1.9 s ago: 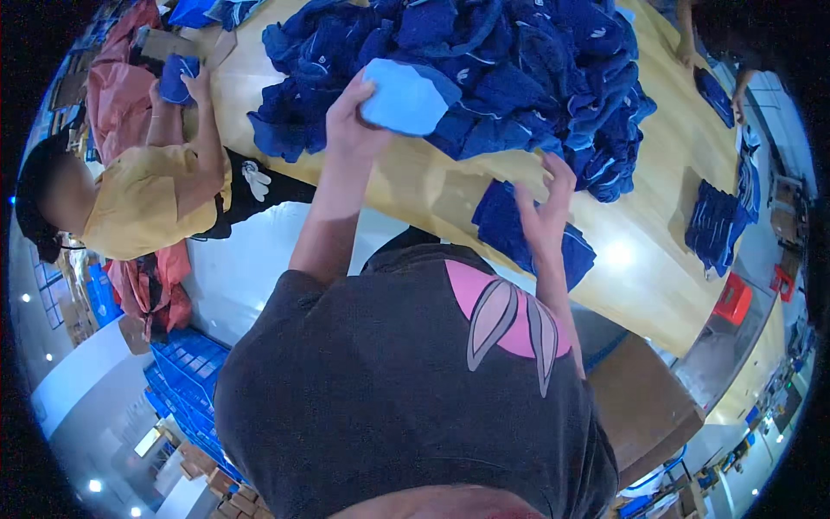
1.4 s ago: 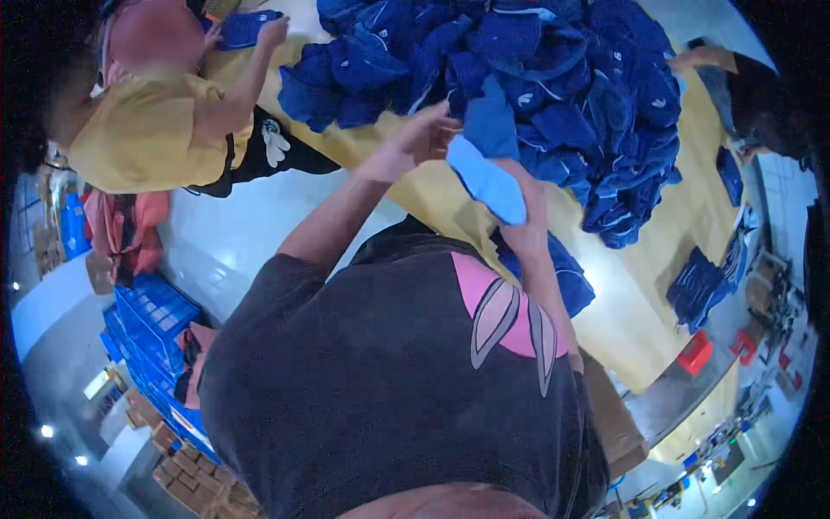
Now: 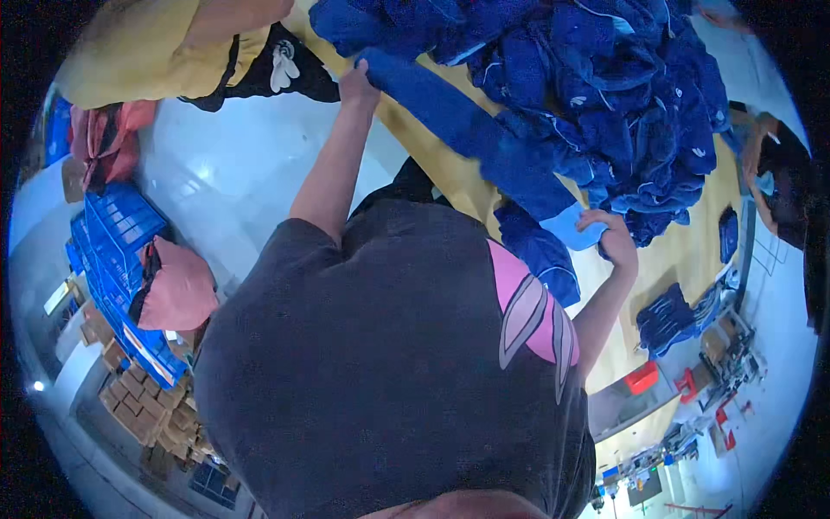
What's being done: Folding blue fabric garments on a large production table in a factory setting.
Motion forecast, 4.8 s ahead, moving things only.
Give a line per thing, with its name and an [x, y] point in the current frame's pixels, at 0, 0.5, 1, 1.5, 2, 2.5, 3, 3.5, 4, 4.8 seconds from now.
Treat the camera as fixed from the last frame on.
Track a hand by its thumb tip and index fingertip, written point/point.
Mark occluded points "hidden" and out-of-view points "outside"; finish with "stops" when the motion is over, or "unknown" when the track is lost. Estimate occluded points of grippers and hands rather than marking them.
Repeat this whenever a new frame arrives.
navy fabric garment with light blue end: [480, 140] [452, 114] [485, 153] [464, 133] [465, 137] [533, 249] [525, 260] [529, 252] [563, 300] [637, 286]
stack of folded navy garments: [538, 257] [538, 257] [538, 257] [538, 257] [538, 257] [538, 257] [539, 260] [541, 263] [575, 314] [648, 316]
left hand: [369, 69]/[369, 60] [357, 63]/[361, 56] [483, 174]/[491, 161] [434, 100]/[432, 103] [445, 110]/[438, 103] [507, 217]/[520, 206] [515, 194]/[516, 187] [536, 223]/[547, 222] [584, 261]/[582, 262] [687, 255]/[687, 244]
right hand: [593, 232]/[579, 224] [531, 155]/[515, 149] [548, 209]/[533, 202] [464, 93]/[470, 79] [493, 159]/[506, 157] [570, 289]/[579, 288] [556, 305]/[560, 304] [557, 290]/[547, 267] [569, 339]/[566, 320] [605, 331]/[610, 324]

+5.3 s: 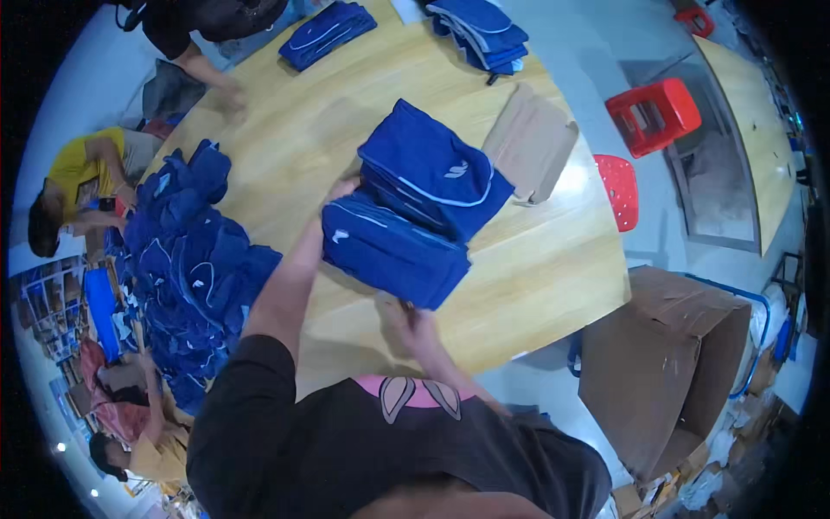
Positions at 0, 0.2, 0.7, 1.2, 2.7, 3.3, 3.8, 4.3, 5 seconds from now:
navy fabric garment with light blue end: [392, 257] [419, 272] [442, 260] [420, 151] hidden hidden hidden hidden hidden
stack of folded navy garments: [396, 250] [420, 264] [438, 256] [421, 161] [405, 126] stops
stack of folded navy garments: [432, 171] [432, 171] [419, 174] [391, 87] [372, 65] stops
navy fabric garment with light blue end: hidden hidden hidden hidden [288, 381] [355, 399] [420, 268] stops
navy fabric garment with light blue end: hidden hidden hidden hidden hidden [248, 356] [281, 375] [241, 462] [349, 351]
left hand: [365, 190]/[373, 182] [353, 221]/[362, 211] [356, 145]/[375, 157] [338, 156]/[331, 148] [318, 423]/[315, 421] [223, 351]/[232, 338] [300, 385]/[285, 366] [213, 471]/[207, 460] [275, 397]/[277, 390]
right hand: [388, 310]/[391, 296] [457, 295]/[450, 283] [446, 279]/[439, 269] [445, 165]/[430, 164] [286, 377]/[288, 379] [373, 423]/[369, 408] [405, 281]/[389, 233] [349, 362]/[342, 334] [453, 282]/[460, 282]

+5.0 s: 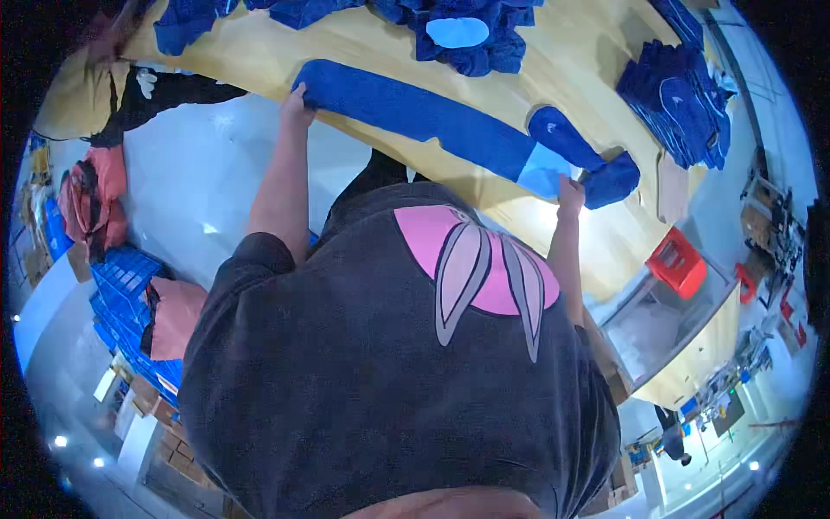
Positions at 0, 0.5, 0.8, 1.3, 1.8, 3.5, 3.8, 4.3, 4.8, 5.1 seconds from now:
navy fabric garment with light blue end: [586, 158] [586, 158] [586, 158] [586, 158] [602, 168] [588, 205] [587, 198] [581, 223] [576, 202] [569, 181]
navy fabric garment with light blue end: [438, 119] [478, 134] [465, 128] [437, 115] [459, 123] stops
left hand: [302, 82]/[308, 79] [430, 117]/[431, 107] [459, 147]/[463, 137] [395, 110]/[399, 108] [429, 109]/[436, 107] [514, 94]/[521, 89] [524, 73]/[516, 73] [582, 196]/[574, 193] [547, 139]/[541, 135] [557, 164]/[549, 150]
right hand: [567, 177]/[563, 182] [574, 180]/[573, 176] [547, 155]/[545, 149] [429, 102]/[434, 100] [560, 126]/[563, 129] [626, 331]/[635, 319] [623, 312]/[629, 302] [602, 302]/[608, 293] [560, 180]/[561, 174] [575, 197]/[577, 200]

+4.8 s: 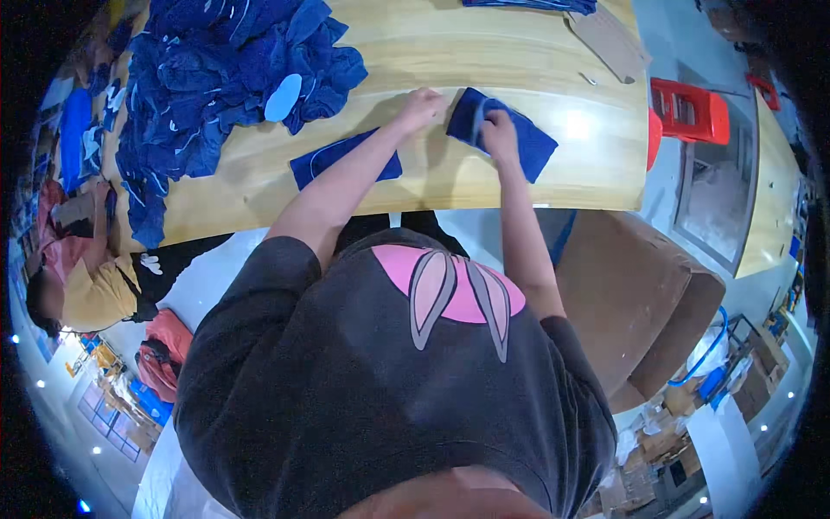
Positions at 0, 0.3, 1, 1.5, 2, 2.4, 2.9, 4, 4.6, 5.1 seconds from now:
navy fabric garment with light blue end: [508, 135] [484, 123] [332, 168] [339, 171] [339, 171] [339, 171] [339, 171] [339, 171] hidden hidden
navy fabric garment with light blue end: [285, 100] [285, 100] [285, 100] [254, 109] [275, 68] [419, 77] [479, 111] [380, 77] [319, 177] [320, 176]
left hand: [443, 102]/[440, 102] [470, 115]/[457, 108] [312, 185]/[307, 174] [290, 139]/[304, 134] [273, 68]/[297, 47] [350, 73]/[372, 65] [433, 115]/[444, 96] [347, 107]/[349, 92] [302, 198]/[306, 197] [315, 179]/[310, 177]
right hand: [486, 127]/[485, 119] [511, 130]/[519, 130] [387, 144]/[396, 136] [269, 66]/[271, 63] outside [603, 78]/[594, 54] [540, 124]/[537, 123] [453, 90]/[456, 79] [403, 166]/[397, 159] [378, 144]/[385, 137]

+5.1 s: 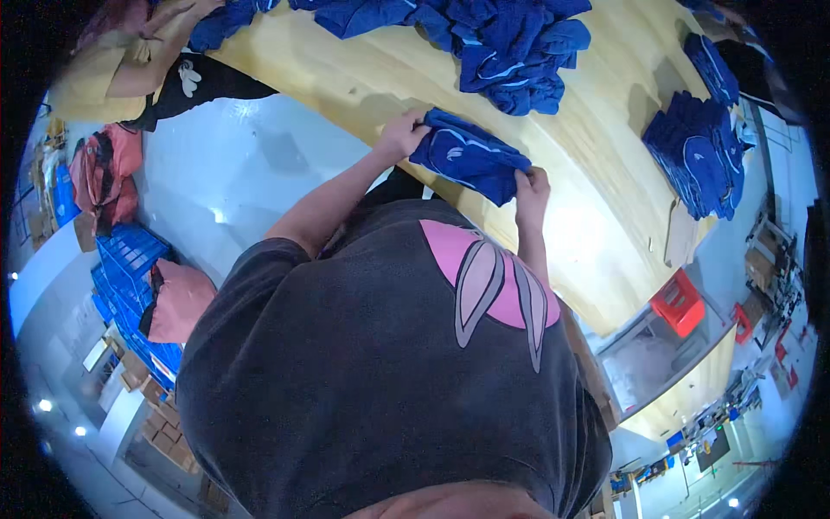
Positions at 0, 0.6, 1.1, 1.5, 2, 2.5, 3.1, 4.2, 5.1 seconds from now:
navy fabric garment with light blue end: hidden hidden [508, 76] [521, 96] [492, 163] [517, 171] [554, 173] [493, 151] [478, 159]
left hand: [427, 133]/[421, 126] [464, 142]/[471, 133] [448, 101]/[456, 104] [479, 62]/[501, 78] [445, 128]/[462, 116] [490, 211]/[506, 190] [542, 206]/[560, 187] [447, 141]/[457, 126] [424, 152]/[426, 132]
right hand: [513, 169]/[518, 166] [503, 139]/[496, 144] [518, 48]/[528, 53] [560, 129]/[564, 119] [554, 206]/[560, 196] [531, 177]/[528, 178] [589, 192]/[574, 177] [530, 206]/[526, 178] [518, 186]/[534, 174]

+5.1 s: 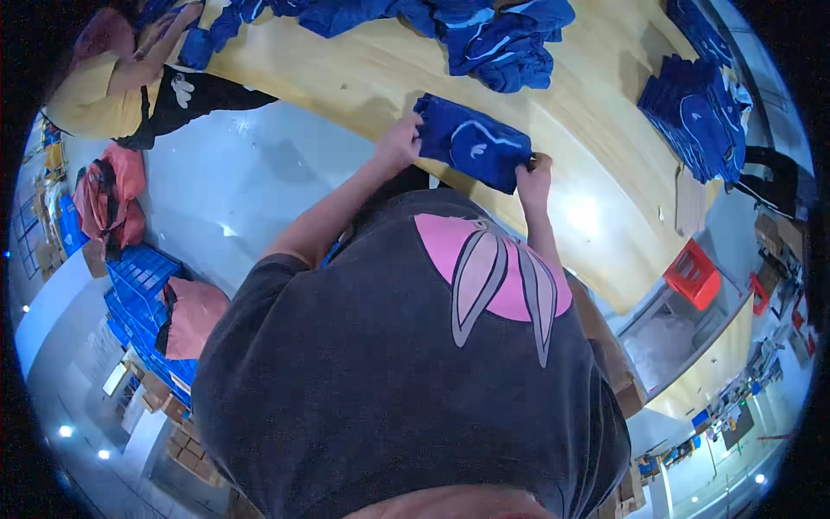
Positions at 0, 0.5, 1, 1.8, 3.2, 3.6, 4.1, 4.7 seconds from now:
navy fabric garment with light blue end: hidden [484, 64] [479, 50] [469, 65] [481, 124] [448, 115] stops
navy fabric garment with light blue end: hidden hidden [517, 52] [517, 52] [517, 52] [500, 46] [483, 24] [540, 105]
left hand: [419, 141]/[419, 121] [456, 147]/[467, 124] [435, 106]/[434, 95] [443, 45]/[472, 47] [434, 133]/[431, 119] [452, 142]/[452, 139] [438, 40]/[443, 25] [438, 114]/[430, 104]
right hand: [517, 165]/[531, 152] [479, 141]/[485, 118] [469, 66]/[468, 57] [534, 129]/[523, 113] [523, 160]/[535, 155] [503, 87]/[512, 100] [535, 67]/[525, 58] [563, 175]/[565, 172]

